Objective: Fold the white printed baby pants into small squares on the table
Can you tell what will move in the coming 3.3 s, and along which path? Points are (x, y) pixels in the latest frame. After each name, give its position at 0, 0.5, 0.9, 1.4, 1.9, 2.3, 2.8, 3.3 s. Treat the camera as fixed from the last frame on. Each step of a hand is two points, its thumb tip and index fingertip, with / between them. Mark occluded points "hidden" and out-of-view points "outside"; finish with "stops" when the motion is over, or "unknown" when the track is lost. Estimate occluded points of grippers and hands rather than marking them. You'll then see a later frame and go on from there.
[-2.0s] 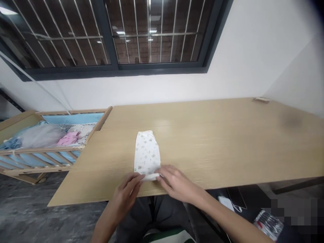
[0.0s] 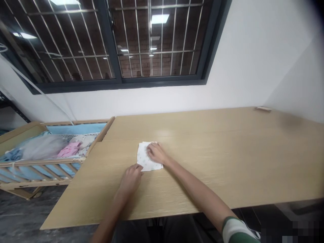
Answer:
white printed baby pants: (149, 157) (148, 151) (148, 147) (149, 146) (147, 147) (148, 146) (152, 152) (149, 153)
left hand: (141, 172)/(144, 171) (141, 158)/(141, 158) (140, 146)/(139, 141) (153, 150)/(147, 141) (149, 153)/(145, 144) (144, 151)/(146, 146) (146, 153)/(145, 150) (161, 164)/(159, 159)
right hand: (148, 152)/(146, 150) (155, 156)/(152, 153) (155, 143)/(156, 142) (148, 151)/(146, 142) (152, 153)/(151, 141) (157, 149)/(152, 143) (149, 144)/(150, 137) (145, 147)/(140, 140)

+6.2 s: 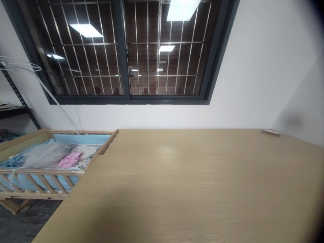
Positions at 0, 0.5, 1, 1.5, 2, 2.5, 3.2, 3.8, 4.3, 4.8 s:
white printed baby pants: hidden hidden (140, 212) (153, 202) (154, 196) (152, 193) (146, 195) (139, 199) (139, 190) (140, 196)

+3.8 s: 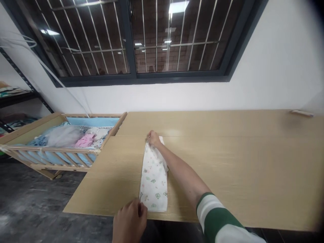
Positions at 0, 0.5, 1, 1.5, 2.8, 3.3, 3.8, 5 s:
white printed baby pants: (154, 175) (155, 168) (155, 174) (157, 174) (163, 165) (164, 161) (161, 159) (162, 155)
left hand: (139, 204)/(139, 213) (163, 221)/(159, 204) (165, 225)/(161, 205) (167, 219)/(165, 201) (153, 148)/(157, 149) (165, 165)/(160, 158) (169, 189)/(162, 177) (156, 161)/(156, 160)
right hand: (149, 138)/(148, 135) (143, 204)/(132, 187) (148, 150)/(145, 142) (154, 147)/(150, 139) (168, 147)/(166, 148) (161, 152)/(158, 144) (153, 173)/(146, 164) (171, 159)/(166, 156)

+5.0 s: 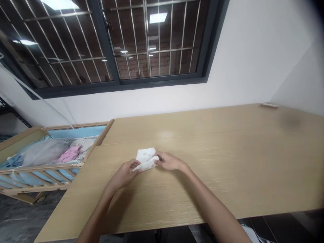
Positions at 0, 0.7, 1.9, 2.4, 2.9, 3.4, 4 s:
left hand: (141, 166)/(141, 164) (144, 152)/(140, 145) (147, 162)/(146, 152) (144, 153)/(146, 154) (153, 165)/(153, 167) (158, 175)/(157, 171) (145, 158)/(141, 163)
right hand: (155, 162)/(151, 159) (151, 151)/(150, 142) (157, 157)/(150, 149) (154, 149)/(158, 139) (150, 154)/(146, 147) (151, 154)/(148, 147) (155, 151)/(154, 147)

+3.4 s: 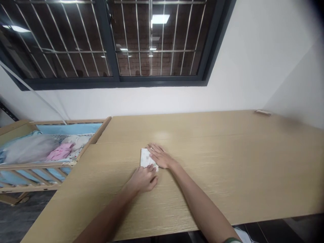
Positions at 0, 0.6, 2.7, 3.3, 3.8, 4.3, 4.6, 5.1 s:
white printed baby pants: (148, 159) (149, 160) outside (148, 192) (149, 180) (149, 180) (148, 179) (137, 181)
left hand: (156, 178)/(155, 173) (143, 159)/(138, 164) (76, 232)/(79, 229) (128, 153)/(129, 154) (135, 144)/(132, 138) (191, 211)/(180, 212) (180, 210)/(179, 202) (132, 218)/(137, 220)
right hand: (149, 155)/(146, 147) (154, 152)/(153, 148) (187, 220)/(174, 215) (164, 152)/(161, 151) (161, 142)/(161, 141) (159, 142)/(161, 142) (160, 142)/(162, 141) (139, 136)/(141, 133)

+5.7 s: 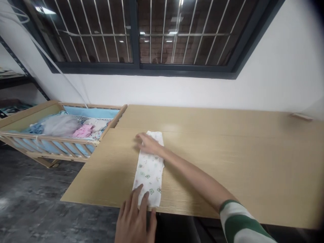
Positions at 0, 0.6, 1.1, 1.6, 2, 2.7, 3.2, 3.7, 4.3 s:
white printed baby pants: (150, 169) (150, 169) (161, 166) (163, 173) (169, 162) (164, 155) (162, 156) (163, 156) (163, 147)
left hand: (148, 208)/(149, 192) (152, 220)/(157, 199) (171, 210)/(168, 191) (151, 217)/(163, 215) (155, 168)/(159, 167) (168, 162)/(164, 154) (170, 180)/(165, 168) (155, 170)/(158, 167) (156, 151)/(155, 150)
right hand: (136, 144)/(135, 137) (143, 151)/(140, 142) (157, 139)/(153, 132) (176, 222)/(167, 212) (180, 169)/(175, 164) (163, 144)/(160, 138) (155, 152)/(150, 143) (165, 145)/(162, 143) (169, 149)/(167, 146)

